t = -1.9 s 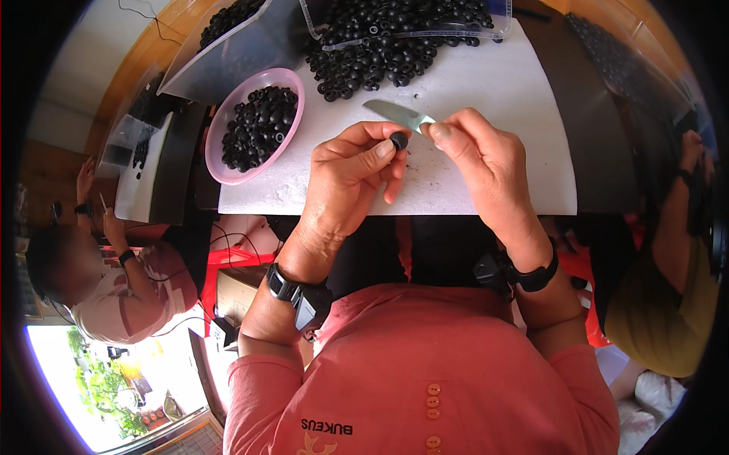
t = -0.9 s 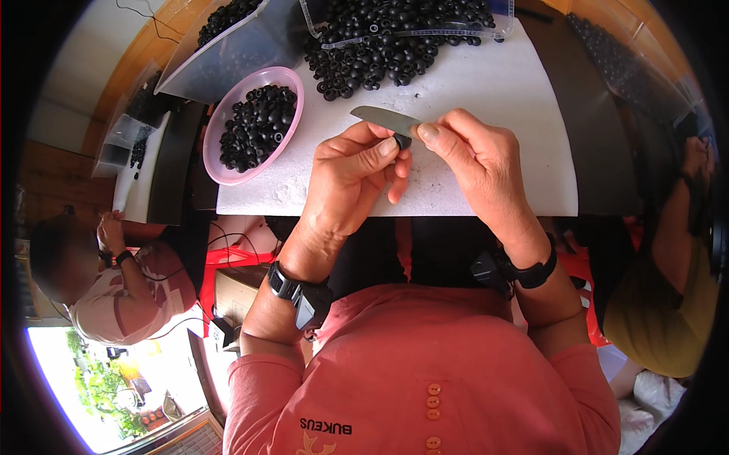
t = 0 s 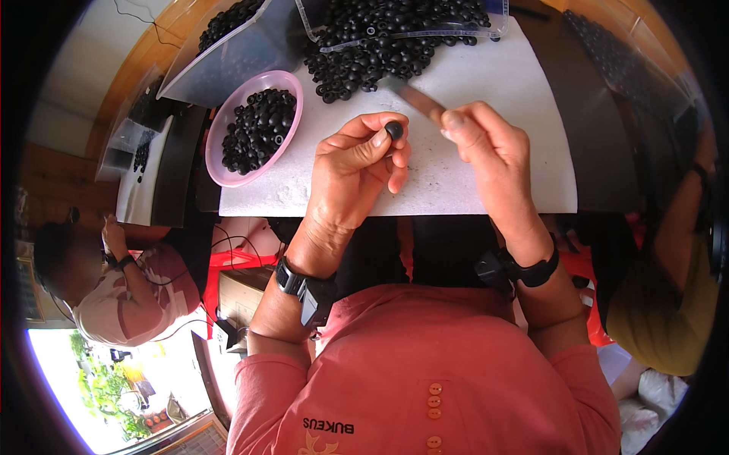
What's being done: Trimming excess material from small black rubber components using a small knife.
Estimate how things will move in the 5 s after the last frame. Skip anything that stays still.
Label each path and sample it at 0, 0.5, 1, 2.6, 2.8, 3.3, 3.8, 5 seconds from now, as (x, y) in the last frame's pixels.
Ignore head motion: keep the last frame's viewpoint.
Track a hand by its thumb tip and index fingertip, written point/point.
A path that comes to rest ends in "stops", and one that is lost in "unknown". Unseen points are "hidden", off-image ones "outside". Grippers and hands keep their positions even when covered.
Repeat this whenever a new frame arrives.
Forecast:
small knife with white handle: (431, 109) (408, 124) (408, 127) (435, 103) (437, 112) (454, 105) (470, 108) (497, 100)
small black rubber cap: (393, 131) (408, 142) (411, 145) (442, 161) (433, 159) hidden hidden hidden
bunch of black rubber caps: (361, 71) (361, 71) (361, 71) (361, 71) (361, 71) (361, 71) (369, 62) (387, 55)
left hand: (384, 130)/(403, 122) (395, 140)/(405, 132) (396, 140)/(410, 136) (433, 158)/(443, 144) (423, 164)/(433, 150) (304, 113)/(302, 99) (386, 113)/(373, 74) (427, 92)/(405, 47)
right hand: (449, 116)/(450, 132) (431, 126)/(436, 141) (430, 129)/(436, 145) (444, 140)/(463, 149) (440, 141)/(452, 144) (446, 139)/(457, 140) (456, 140)/(464, 137) (475, 129)/(486, 131)

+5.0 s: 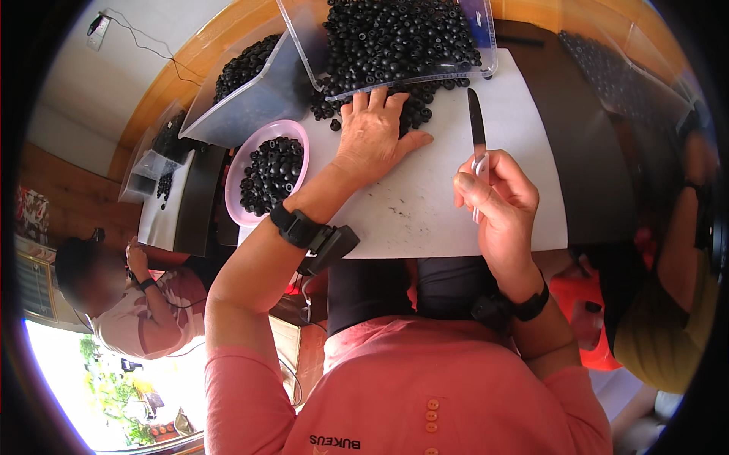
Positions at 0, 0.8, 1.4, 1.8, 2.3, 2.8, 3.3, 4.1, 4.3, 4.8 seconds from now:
small knife with white handle: (480, 148) (476, 147) (477, 148) (464, 150) (436, 168) (425, 181) (430, 167) (395, 183) (393, 185) (392, 194)
small black rubber cap: hidden (369, 195) (326, 196) (350, 198) (387, 203) (422, 201) (398, 195) (398, 200) (399, 201) (397, 207)
bunch of black rubber caps: (385, 105) (386, 140) (376, 145) stops
left hand: (425, 136)/(404, 93) (376, 206)/(377, 160) (331, 212)/(326, 199) (333, 200)/(326, 192) (376, 198)/(393, 197) (405, 193)/(420, 198) (387, 193)/(405, 185) (387, 197)/(397, 195) (386, 198)/(397, 195) (384, 202)/(399, 204)
right hand: (459, 178)/(470, 178) (455, 170)/(467, 178) (457, 170)/(470, 181) (444, 176)/(457, 180) (423, 211)/(437, 190) (424, 212)/(429, 188) (436, 186)/(435, 181) (413, 187)/(427, 198) (413, 189)/(427, 200) (412, 197)/(425, 202)

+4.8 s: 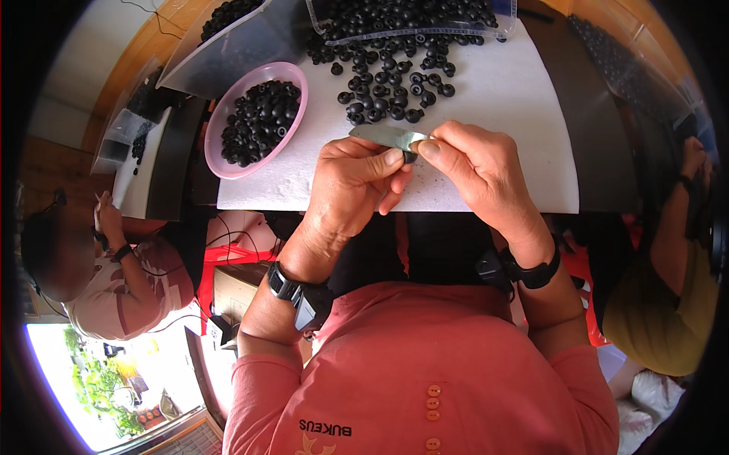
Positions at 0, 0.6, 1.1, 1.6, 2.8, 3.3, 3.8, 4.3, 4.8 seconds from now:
small knife with white handle: (404, 140) (436, 120) (441, 119) (457, 110) (418, 126) (412, 133) stops
small black rubber cap: (408, 156) (403, 139) (438, 158) (249, 113) hidden hidden hidden hidden hidden
small black rubber cap: hidden hidden hidden hidden (395, 142) (410, 149) stops
left hand: (394, 149)/(409, 153) (390, 134)/(408, 130) (428, 150)/(439, 146) (251, 121)/(250, 108) (383, 144)/(396, 131) (396, 148)/(407, 141) stops
right hand: (428, 144)/(439, 152) (438, 148)/(451, 148) (442, 146)/(452, 146) (448, 145)/(462, 140) (442, 133)/(438, 143) (438, 136)/(440, 148) stops

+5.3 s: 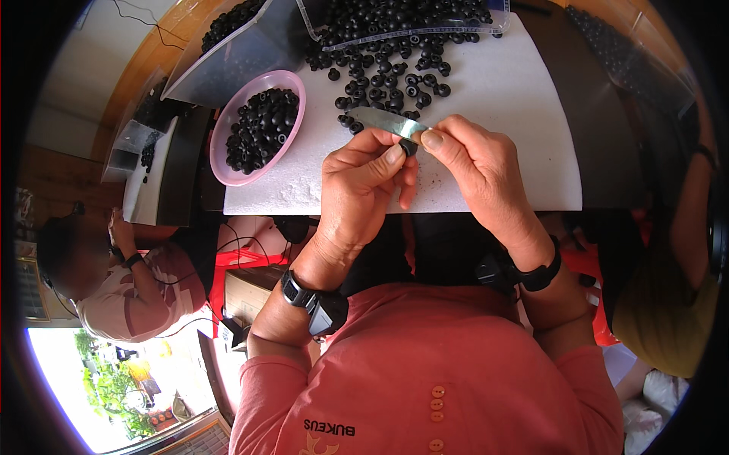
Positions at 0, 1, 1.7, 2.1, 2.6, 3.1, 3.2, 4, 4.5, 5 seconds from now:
small knife with white handle: (404, 127) (406, 137) (416, 115) (421, 123) (435, 110) (439, 114) (437, 114) (434, 117) (429, 141) (453, 116)
small black rubber cap: (408, 147) (408, 153) (408, 144) (424, 168) (377, 163) (271, 122) (238, 117) hidden hidden hidden
small black rubber cap: (355, 127) (355, 127) (355, 127) (355, 127) (355, 127) (355, 127) (355, 127) (376, 137) (423, 159) (399, 143)
left hand: (396, 143)/(401, 140) (396, 146)/(411, 142) (395, 142)/(411, 135) (415, 161)/(421, 153) (359, 158)/(386, 156) (255, 128)/(262, 112) (235, 124)/(236, 111) (375, 143)/(380, 139) (406, 148)/(419, 154) (389, 140)/(410, 131)
right hand: (430, 133)/(439, 146) (426, 141)/(437, 151) (428, 142)/(438, 142) (428, 146)/(443, 146) (434, 145)/(449, 141) (438, 147)/(452, 142) (435, 148)/(451, 141) (433, 152)/(449, 140) (433, 169)/(436, 141) (435, 151)/(447, 137)

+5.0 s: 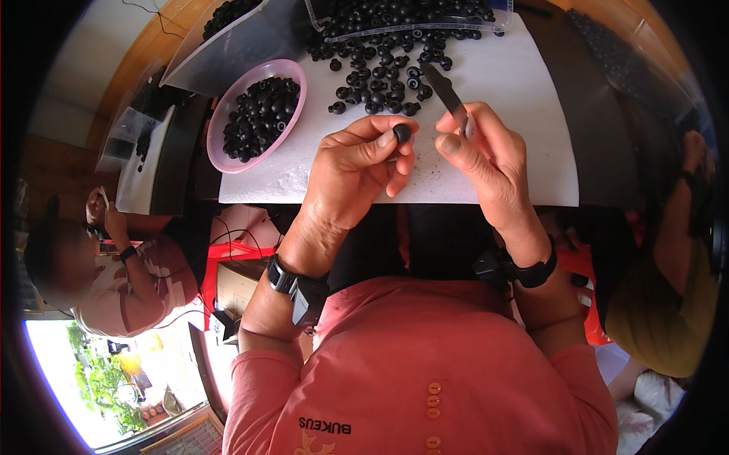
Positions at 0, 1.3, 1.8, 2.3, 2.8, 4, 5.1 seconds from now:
small knife with white handle: (456, 108) (416, 128) (424, 136) (435, 116) (435, 125) (435, 125) (430, 131)
small black rubber cap: (401, 133) (413, 144) (422, 152) (424, 143) (433, 147) stops
left hand: (391, 130)/(411, 123) (400, 137)/(414, 141) (408, 142)/(426, 139) (408, 139)/(429, 132) (416, 149)/(424, 134) (420, 147)/(426, 135) (416, 147)/(425, 142)
right hand: (437, 141)/(448, 129) (437, 134)/(445, 147) (437, 147)/(447, 159) (456, 133)/(453, 140) (454, 140)/(454, 144) (457, 137)/(456, 142) (453, 139)/(451, 146)

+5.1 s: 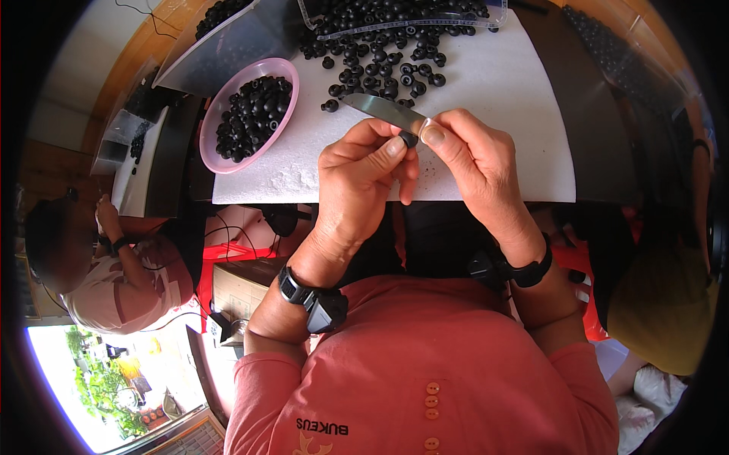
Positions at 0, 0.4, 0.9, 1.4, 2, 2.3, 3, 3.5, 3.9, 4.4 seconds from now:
small knife with white handle: (408, 119) (405, 124) (398, 132) (397, 138) (395, 143) (378, 164) (404, 115) (400, 122) (400, 131) (437, 110)
small black rubber cap: (408, 139) (406, 142) (402, 148) (402, 153) (400, 159) (396, 139) (394, 132) (389, 135) (338, 111) hidden
left hand: (396, 136)/(404, 131) (395, 137)/(405, 132) (389, 143)/(406, 136) (387, 147)/(403, 144) (383, 150)/(400, 151) (386, 137)/(400, 131) (377, 125)/(395, 124) (373, 129)/(395, 126) (321, 113)/(334, 102) (304, 112)/(309, 98)
right hand: (430, 126)/(431, 134) (428, 130)/(431, 136) (421, 138)/(427, 140) (418, 144)/(422, 142) (416, 151)/(418, 144) (405, 155)/(413, 150) (425, 122)/(421, 132) (423, 126)/(419, 137) (427, 129)/(423, 141) (455, 119)/(440, 130)

